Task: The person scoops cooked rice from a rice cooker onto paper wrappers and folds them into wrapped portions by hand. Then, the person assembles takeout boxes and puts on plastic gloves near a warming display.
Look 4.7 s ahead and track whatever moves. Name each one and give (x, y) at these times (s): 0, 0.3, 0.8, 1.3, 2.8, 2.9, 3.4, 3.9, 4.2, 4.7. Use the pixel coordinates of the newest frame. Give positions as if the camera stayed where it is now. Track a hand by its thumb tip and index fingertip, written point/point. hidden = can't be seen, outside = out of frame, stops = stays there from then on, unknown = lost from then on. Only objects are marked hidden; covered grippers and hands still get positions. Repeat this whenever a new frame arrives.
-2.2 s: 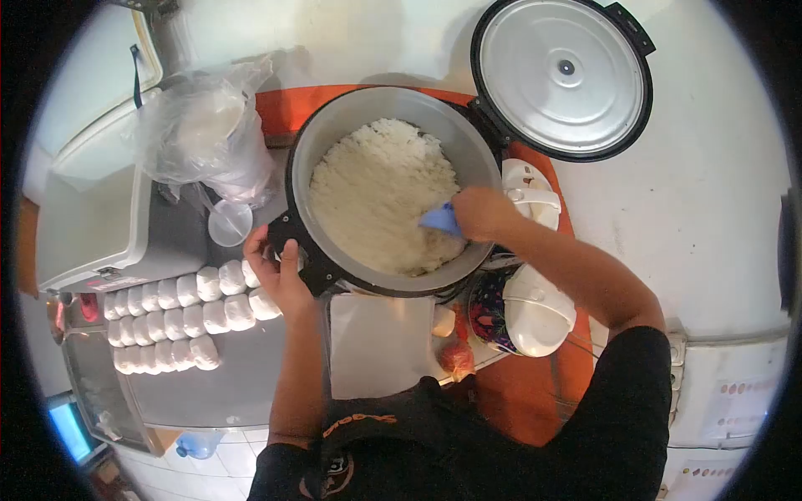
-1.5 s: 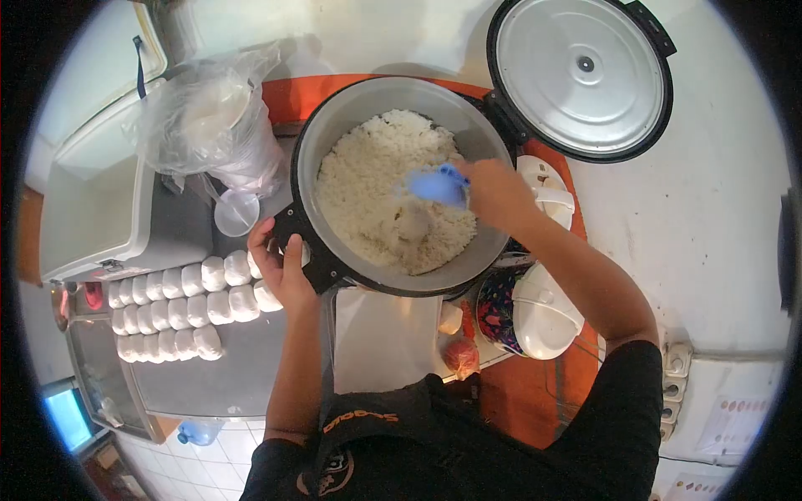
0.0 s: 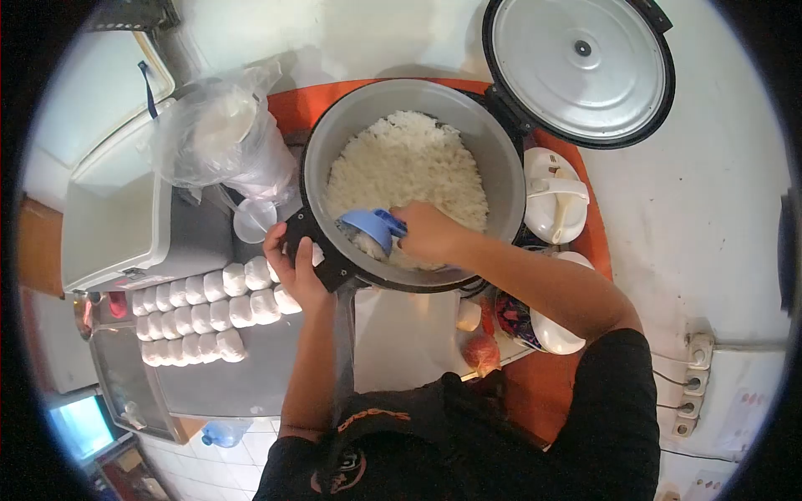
blue plastic rice scoop: (373, 229) (375, 222) (446, 305) (406, 340) (475, 274) stops
white paper rice wrapper: (405, 338) (405, 338) (405, 338) (405, 338) (402, 345) (398, 344) (428, 317) (410, 329) (400, 335) (405, 349)
left hand: (307, 241)/(284, 227) (307, 241)/(283, 225) (376, 336)/(367, 304) (386, 369)/(381, 314) (376, 346)/(374, 338) (367, 341)/(363, 334) (410, 337)/(408, 323) unknown
right hand: (407, 240)/(392, 221) (398, 242)/(396, 237) (458, 357)/(447, 347) (429, 364)/(417, 345) (422, 376)/(411, 347) (424, 377)/(414, 351) (439, 349)/(434, 327) unknown

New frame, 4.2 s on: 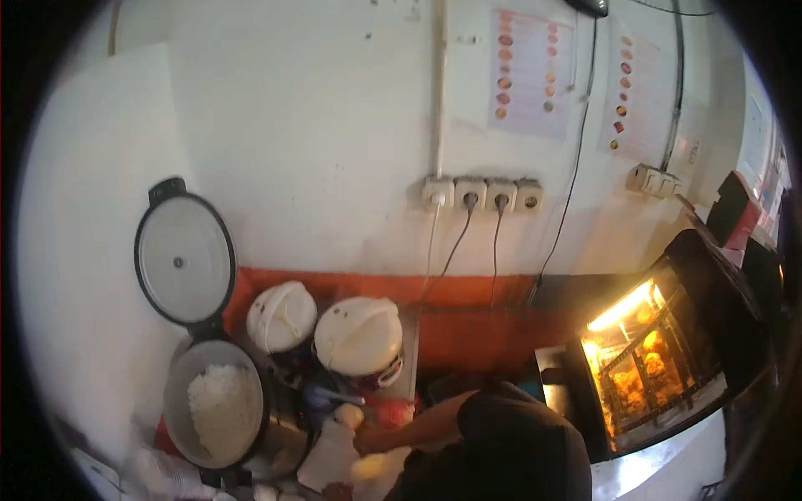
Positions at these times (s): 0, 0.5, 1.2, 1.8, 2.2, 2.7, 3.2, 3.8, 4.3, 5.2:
blue plastic rice scoop: (321, 398) (321, 398) (321, 398) (321, 398) (321, 398) (321, 398) (321, 398) (317, 393) (295, 399) (243, 437)
white paper rice wrapper: (353, 466) (361, 468) (360, 466) (364, 473) (339, 490) outside outside outside stops
left hand: (343, 485)/(334, 479) (343, 478)/(340, 476) (352, 485)/(349, 481) (358, 485)/(354, 482) (350, 500)/(344, 492) outside outside outside outside (199, 465)/(188, 466)
right hand: (364, 454)/(365, 450) (354, 449)/(349, 445) (361, 450)/(355, 449) (358, 470)/(351, 449) outside/(319, 486) outside (319, 428)/(317, 413) (325, 398)/(331, 388) (305, 410)/(301, 402) (250, 421)/(251, 421)

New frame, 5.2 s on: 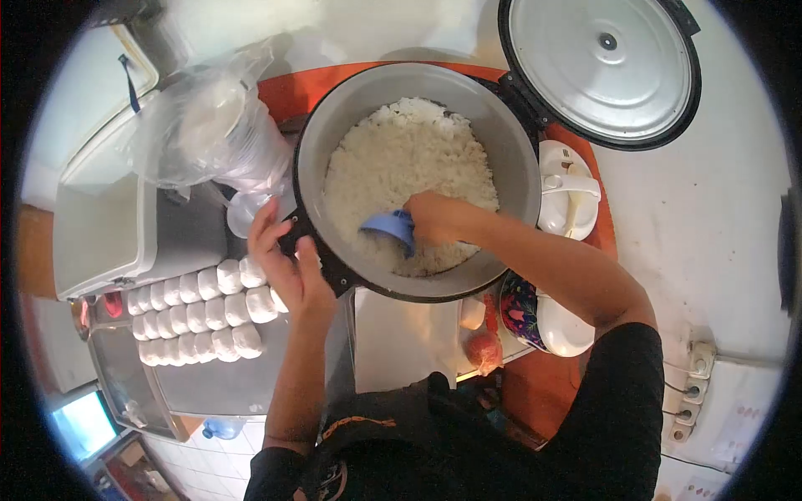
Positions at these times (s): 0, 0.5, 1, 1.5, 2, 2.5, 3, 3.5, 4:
blue plastic rice scoop: (391, 230) (377, 240) (454, 270) (405, 341) (450, 312) (478, 261) stops
white paper rice wrapper: (405, 341) (405, 341) (405, 341) (405, 341) (405, 341) (413, 342) (403, 349) (404, 363) (414, 355)
left hand: (304, 237)/(284, 222) (299, 234)/(278, 222) (356, 330)/(349, 310) (381, 374)/(376, 320) (373, 333)/(379, 309) (399, 319)/(394, 313) (374, 352)/(373, 343) (398, 384)/(391, 387) (403, 365)/(398, 358)
right hand: (426, 233)/(423, 227) (416, 241)/(405, 234) (476, 326)/(466, 316) (424, 373)/(417, 351) (458, 348)/(475, 318) (478, 300)/(494, 277) (429, 379)/(414, 355) (421, 386)/(417, 363) (425, 355)/(425, 347)

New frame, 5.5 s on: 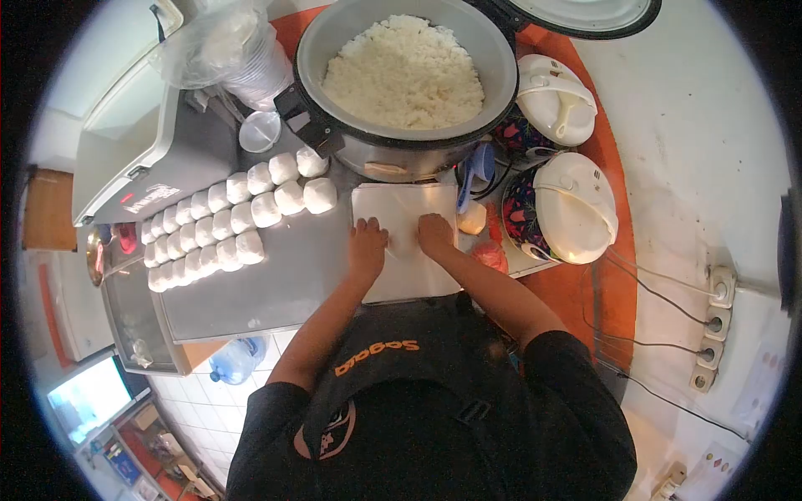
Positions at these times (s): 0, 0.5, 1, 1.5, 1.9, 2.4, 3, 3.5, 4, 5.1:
blue plastic rice scoop: (479, 165) (479, 165) (479, 165) (479, 165) (477, 165) (473, 173) (512, 167) (418, 58) (399, 122) (379, 47)
white paper rice wrapper: (402, 243) (390, 238) (347, 224) (273, 241) stops
left hand: (381, 242)/(381, 240) (376, 260)/(378, 247) (338, 247)/(340, 235) (268, 244)/(270, 244) (268, 250)/(256, 265) (296, 197)/(273, 197) (291, 172)/(274, 167) (283, 94)/(269, 84) (282, 91)/(270, 90) (295, 145)/(281, 134)
right hand: (419, 232)/(425, 224) (380, 249)/(402, 223) (328, 238)/(345, 210) (456, 189)/(478, 185) (476, 173)/(492, 173) (467, 175)/(491, 169) (506, 191)/(535, 174) (450, 62)/(436, 43) (427, 115)/(410, 114) (400, 77)/(400, 82)

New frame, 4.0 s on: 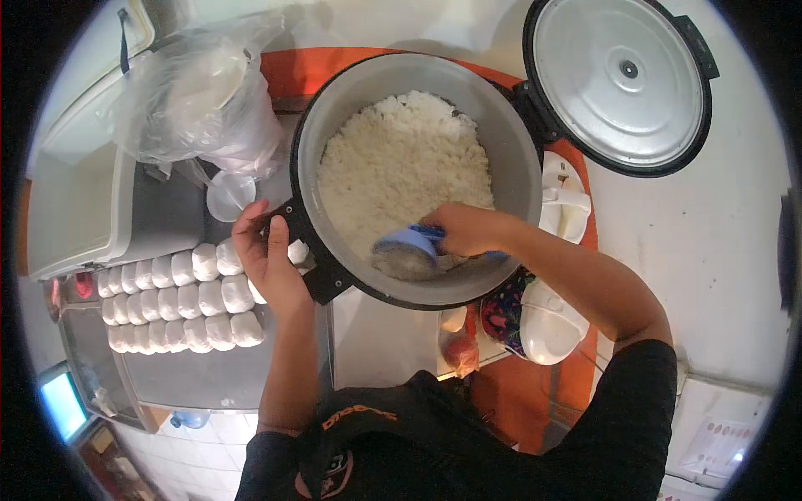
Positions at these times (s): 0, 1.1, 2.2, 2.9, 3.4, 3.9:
blue plastic rice scoop: (409, 250) (419, 193) (429, 311) (465, 263) stops
left hand: (278, 216)/(260, 204) (289, 272)/(269, 251) (359, 324)/(364, 302) (362, 325)/(364, 305) (380, 342)/(383, 336) (375, 368)/(379, 362)
right hand: (441, 247)/(419, 235) (446, 255)/(441, 250) (442, 349)/(450, 320) (404, 310)/(403, 300) (416, 345)/(419, 338) (404, 377)/(394, 350)

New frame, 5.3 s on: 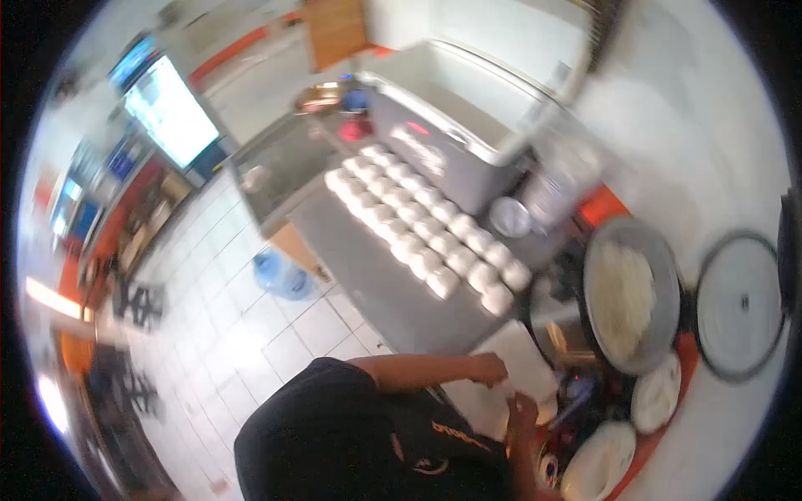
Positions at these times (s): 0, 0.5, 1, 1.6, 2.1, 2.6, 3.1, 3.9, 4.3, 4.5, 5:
white paper rice wrapper: (501, 395) (503, 382) (489, 389) (495, 382) (497, 368) (468, 319) (461, 297) hidden hidden hidden hidden
left hand: (489, 386)/(492, 379) (494, 369)/(493, 367) (475, 377)/(488, 368) (488, 371)/(491, 369) (479, 375)/(489, 367) (428, 352)/(425, 333) (342, 374)/(339, 358) (216, 360)/(214, 358) (208, 372)/(209, 372) (191, 369)/(192, 370) (240, 426)/(249, 428)
right hand: (510, 399)/(515, 396) (519, 407)/(522, 404) (501, 407)/(510, 395) (506, 388)/(512, 387) (489, 372)/(514, 367) (461, 317)/(482, 312) (449, 274)/(472, 278) (259, 220)/(267, 208) (217, 246)/(217, 242) (196, 242)/(195, 238) (125, 326)/(125, 326)

